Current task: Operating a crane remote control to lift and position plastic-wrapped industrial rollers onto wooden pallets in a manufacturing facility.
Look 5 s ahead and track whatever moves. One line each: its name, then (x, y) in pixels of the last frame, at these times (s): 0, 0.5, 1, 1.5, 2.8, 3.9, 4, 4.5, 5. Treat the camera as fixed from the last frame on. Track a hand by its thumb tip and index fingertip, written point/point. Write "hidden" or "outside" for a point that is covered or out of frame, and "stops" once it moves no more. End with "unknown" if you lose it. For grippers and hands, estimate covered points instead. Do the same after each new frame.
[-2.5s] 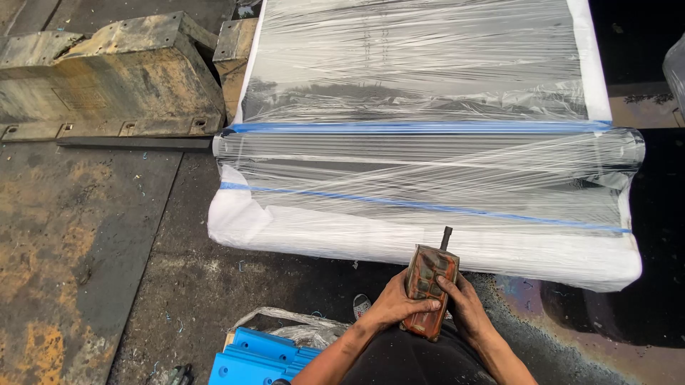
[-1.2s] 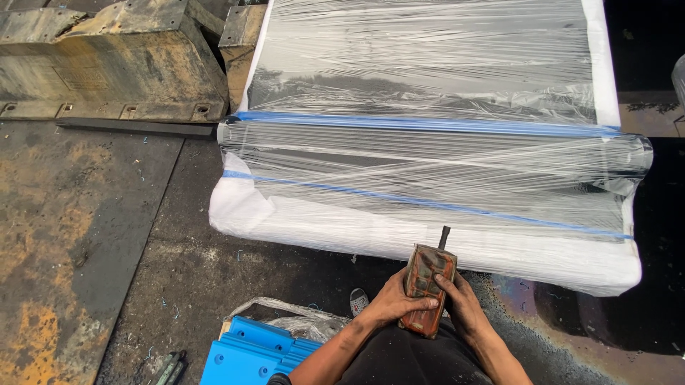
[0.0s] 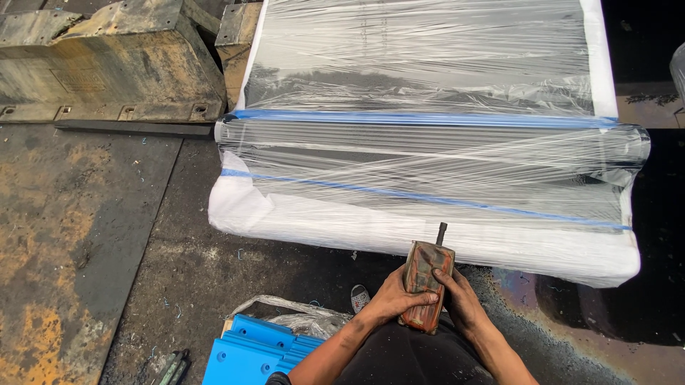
left hand: (434, 302)/(423, 268) (434, 300)/(423, 270) (435, 300)/(423, 269) (434, 300)/(422, 269) (435, 301)/(422, 269) (430, 287)/(420, 270) stops
right hand: (437, 275)/(448, 268) (436, 273)/(439, 266) (435, 273)/(435, 265) (436, 273)/(436, 265) (437, 274)/(437, 267) (432, 271)/(434, 261) stops

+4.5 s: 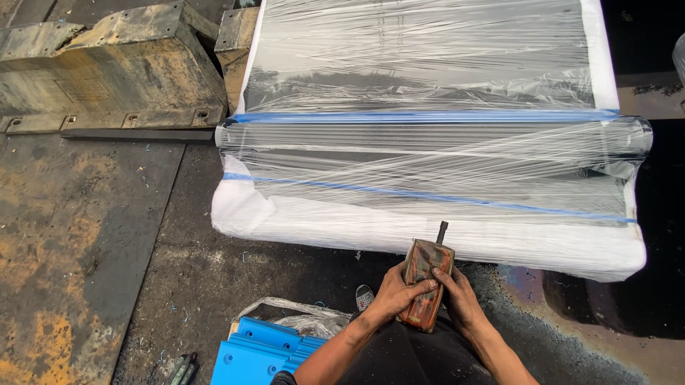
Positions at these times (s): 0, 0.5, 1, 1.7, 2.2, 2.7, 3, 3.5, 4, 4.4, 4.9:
worn orange crane remote control with antenna: (426, 284) (426, 283) (426, 284) (443, 277) (439, 272) (450, 274) (449, 272) (421, 281) (417, 280) (416, 283) (415, 286)
left hand: (435, 285)/(425, 269) (435, 286)/(424, 268) (435, 286)/(425, 268) (448, 281)/(440, 264) (444, 277)/(436, 260) (451, 282)/(446, 267) (450, 279)/(446, 266) (426, 281)/(420, 266) (424, 282)/(418, 267) (424, 285)/(415, 267) (425, 287)/(415, 272)
right hand: (435, 271)/(433, 261) (436, 271)/(435, 260) (436, 272)/(439, 260) (455, 263)/(454, 260) (452, 259)/(456, 258) (464, 262)/(460, 258) (463, 260)/(459, 255) (430, 266)/(427, 259) (427, 268)/(428, 259) (425, 271)/(431, 261) (425, 274)/(431, 264)

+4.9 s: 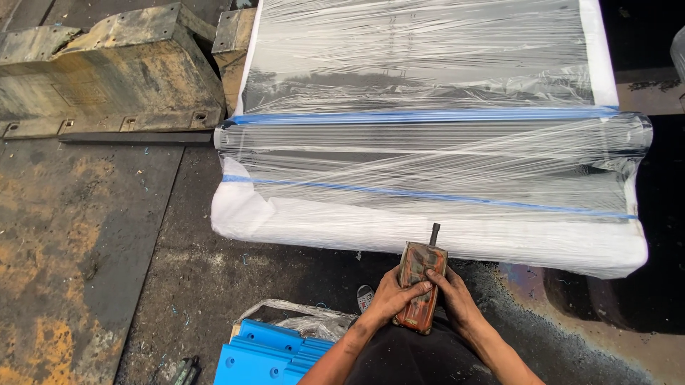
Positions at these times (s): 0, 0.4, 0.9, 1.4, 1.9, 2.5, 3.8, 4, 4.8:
right hand: (429, 274)/(434, 264) (436, 261)/(433, 259) stops

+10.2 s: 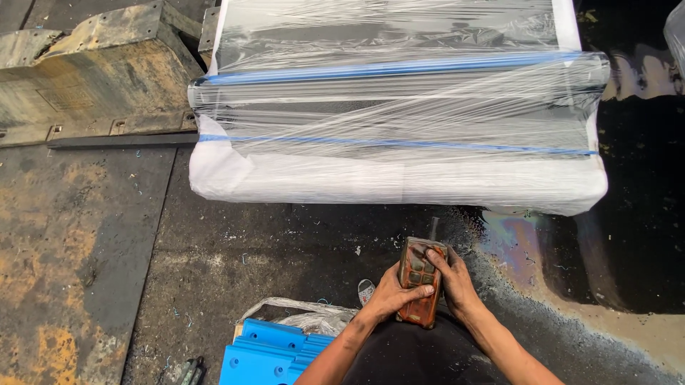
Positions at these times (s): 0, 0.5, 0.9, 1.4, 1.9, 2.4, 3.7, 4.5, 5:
worn orange crane remote control with antenna: (422, 281) (420, 281) (418, 280) (418, 283) (420, 285) (418, 283) (430, 291) (412, 296) (439, 302)
left hand: (430, 291)/(422, 266) (428, 291)/(418, 265) (427, 291)/(417, 264) (428, 295)/(416, 265) (428, 295)/(418, 263) (427, 294)/(415, 262) (432, 300)/(429, 270) (399, 292)/(411, 265) unknown
right hand: (431, 253)/(427, 246) (427, 253)/(423, 246) (426, 253)/(422, 245) (421, 267)/(425, 248) (422, 268)/(425, 249) (420, 268)/(423, 247) (438, 271)/(437, 256) (444, 307)/(452, 293) (458, 297)/(467, 284)

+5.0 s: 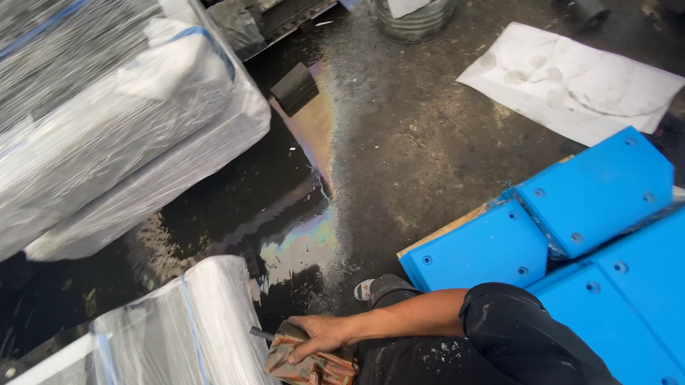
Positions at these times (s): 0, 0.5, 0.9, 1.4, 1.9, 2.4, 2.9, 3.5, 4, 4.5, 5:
worn orange crane remote control with antenna: (310, 361) (306, 383) (298, 367) outside (297, 374) (295, 362) (294, 363) (297, 363) (301, 359) (302, 367) (300, 367)
right hand: (292, 361)/(285, 340) (285, 376)/(275, 357) (272, 365)/(272, 355) outside/(268, 379) outside/(268, 368) (271, 379)/(266, 355) (269, 377)/(268, 363) (272, 374)/(267, 361) (260, 371)/(270, 362) (259, 383)/(265, 372) (260, 382)/(267, 373)

